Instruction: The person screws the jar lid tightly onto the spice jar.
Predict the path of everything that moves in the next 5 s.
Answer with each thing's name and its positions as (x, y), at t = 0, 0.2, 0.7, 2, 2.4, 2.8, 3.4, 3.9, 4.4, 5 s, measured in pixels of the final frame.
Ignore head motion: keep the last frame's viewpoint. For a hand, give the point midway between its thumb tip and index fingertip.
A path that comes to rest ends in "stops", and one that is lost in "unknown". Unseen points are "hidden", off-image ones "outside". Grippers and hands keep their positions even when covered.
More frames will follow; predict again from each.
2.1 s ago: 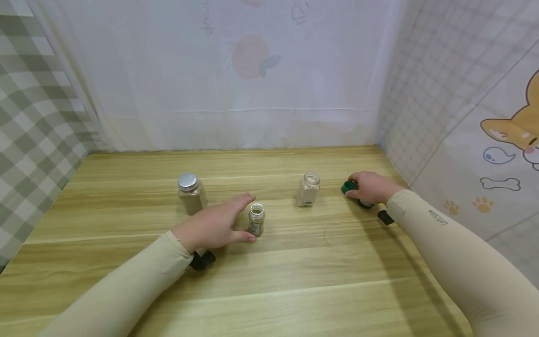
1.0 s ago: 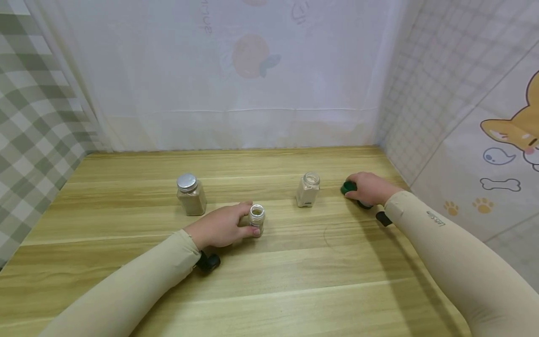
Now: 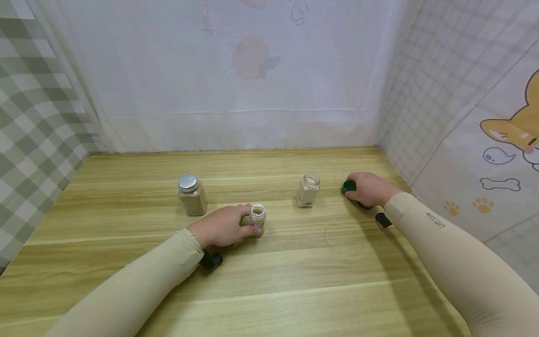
green plastic jar lid: (349, 187) (349, 186) (348, 181) (330, 164) (321, 165) (313, 169) (292, 182) (279, 193) (272, 201) (270, 204)
right hand: (353, 190) (353, 189) (351, 184) (333, 168) (325, 170) (315, 175) (296, 188) (282, 198) (275, 206) (274, 208)

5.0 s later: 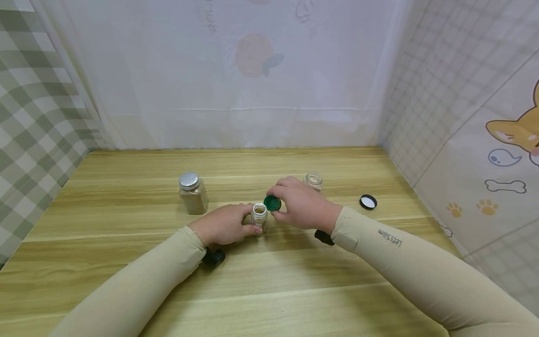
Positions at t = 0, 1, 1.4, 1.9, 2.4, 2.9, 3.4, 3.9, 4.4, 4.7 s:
green plastic jar lid: (272, 203) (272, 204) (271, 204) (270, 205) (268, 205) (266, 206) (264, 205) (262, 206) stops
right hand: (276, 208) (275, 209) (274, 209) (272, 210) (269, 211) (267, 213) (265, 214) stops

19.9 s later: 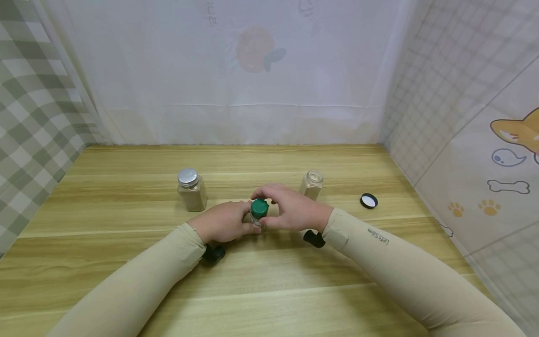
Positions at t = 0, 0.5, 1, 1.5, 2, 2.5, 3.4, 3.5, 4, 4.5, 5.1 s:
right hand: (261, 213) (261, 214) (262, 215) (261, 215) (262, 216) (264, 216) (318, 165) (326, 164) (361, 187) (376, 204) (378, 206)

